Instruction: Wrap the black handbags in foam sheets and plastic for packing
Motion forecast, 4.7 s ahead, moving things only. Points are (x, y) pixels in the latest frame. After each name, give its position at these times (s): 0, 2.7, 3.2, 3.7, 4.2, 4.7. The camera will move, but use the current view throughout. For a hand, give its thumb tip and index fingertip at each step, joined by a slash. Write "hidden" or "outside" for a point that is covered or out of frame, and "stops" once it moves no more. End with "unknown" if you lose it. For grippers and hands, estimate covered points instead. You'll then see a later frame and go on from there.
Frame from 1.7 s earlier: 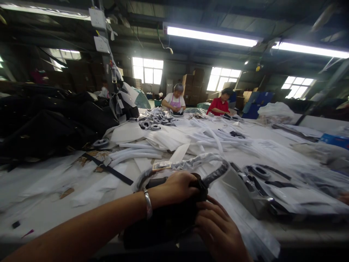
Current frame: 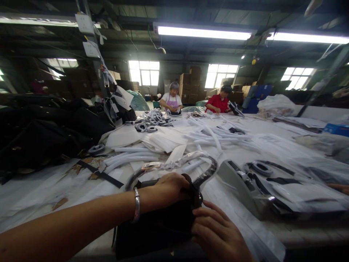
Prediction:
black handbag with plastic-wrapped handle: (159, 222) (171, 191) stops
small translucent plastic sleeve: hidden (93, 191) (104, 189) (87, 231) (119, 260) outside
left hand: (190, 198)/(191, 197) (141, 212)/(138, 193) (103, 183)/(100, 181) (93, 215)/(96, 214) (127, 245)/(131, 256) (133, 255)/outside

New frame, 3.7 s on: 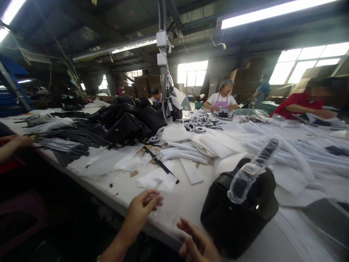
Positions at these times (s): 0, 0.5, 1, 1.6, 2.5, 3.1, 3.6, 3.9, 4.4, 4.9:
black handbag with plastic-wrapped handle: (239, 208) (239, 208) (237, 206) (236, 205) (237, 205) (242, 201) (243, 197) (236, 199) stops
small translucent plastic sleeve: (156, 205) (185, 249) (187, 261) (188, 260) outside (218, 237) (218, 235) (214, 231) (213, 234) (216, 228)
left hand: (160, 194)/(159, 194) (190, 238)/(190, 250) (197, 253)/(191, 261) outside (203, 247)/(205, 252) (224, 214)/(226, 218) (223, 205)/(222, 206) (215, 223)/(218, 228) (215, 223)/(216, 223) (215, 226)/(219, 225)
right hand: (188, 230)/(181, 216) (206, 253)/(203, 251) (212, 238)/(216, 253) (212, 233)/(208, 237) (211, 239)/(212, 247) (226, 235)/(222, 226) (226, 216)/(223, 227) (220, 220)/(221, 235) (220, 218)/(222, 238) (221, 215)/(227, 241)

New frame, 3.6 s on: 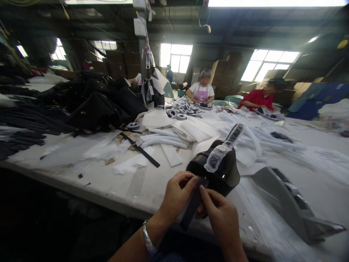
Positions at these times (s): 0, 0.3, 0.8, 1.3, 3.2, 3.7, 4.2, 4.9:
black handbag with plastic-wrapped handle: (214, 172) (208, 174) (207, 175) (207, 176) hidden hidden (213, 180) (208, 176)
piece of clear tape: hidden hidden hidden hidden (318, 213) (335, 221) (307, 237) (196, 195)
left hand: (198, 180)/(197, 181) (190, 195)/(192, 199) (190, 196)/(191, 196) (191, 198)/(193, 196) unknown
right hand: (200, 189)/(197, 198) (195, 192)/(194, 204) (195, 191)/(196, 206) (195, 188)/(199, 208) (316, 204)/(313, 211) outside/(345, 230) (312, 235)/(304, 237) (194, 191)/(198, 210)

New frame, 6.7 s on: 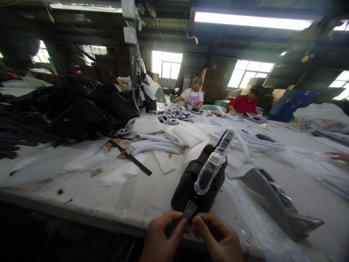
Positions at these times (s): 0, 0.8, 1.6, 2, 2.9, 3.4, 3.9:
black handbag with plastic-wrapped handle: (200, 185) (199, 184) (199, 182) (199, 184) (198, 189) (196, 190) (223, 171)
small translucent plastic sleeve: (184, 217) (185, 216) (187, 216) (182, 220) (187, 223) (222, 222) (283, 221)
left hand: (188, 220)/(190, 228) (186, 218)/(184, 232) (189, 220)/(187, 239) (188, 219)/(190, 222) (191, 240)/(195, 244) unknown
right hand: (194, 217)/(193, 228) (190, 217)/(188, 220) (185, 215)/(181, 211) (183, 209)/(177, 205) (240, 144)/(227, 143) (223, 153)/(220, 155) (229, 79)/(222, 94)

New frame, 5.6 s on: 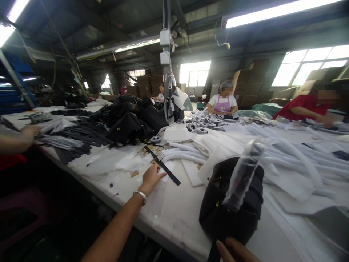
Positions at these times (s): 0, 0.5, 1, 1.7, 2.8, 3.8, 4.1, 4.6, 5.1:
small translucent plastic sleeve: hidden (153, 175) (183, 244) (186, 250) outside outside outside outside (195, 258)
left hand: (164, 169)/(161, 167) (157, 170)/(155, 168) (190, 246)/(187, 229) (195, 238)/(191, 242) (194, 251)/(191, 253) outside (188, 261)/outside (188, 258)/outside (203, 241)/(201, 245)

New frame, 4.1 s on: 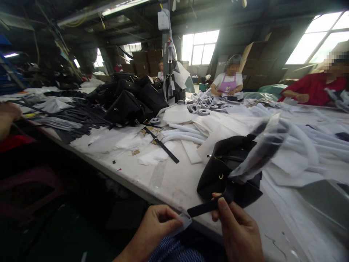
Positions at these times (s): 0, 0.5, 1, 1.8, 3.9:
small translucent plastic sleeve: (182, 222) (179, 223) (191, 218) (208, 208) hidden
left hand: (185, 220)/(179, 224) (185, 217)/(180, 221) (199, 205)/(197, 209) (212, 186)/(213, 188) unknown
right hand: (219, 201)/(212, 195) (213, 201)/(208, 196) (208, 201)/(203, 196) (214, 193)/(213, 205) outside

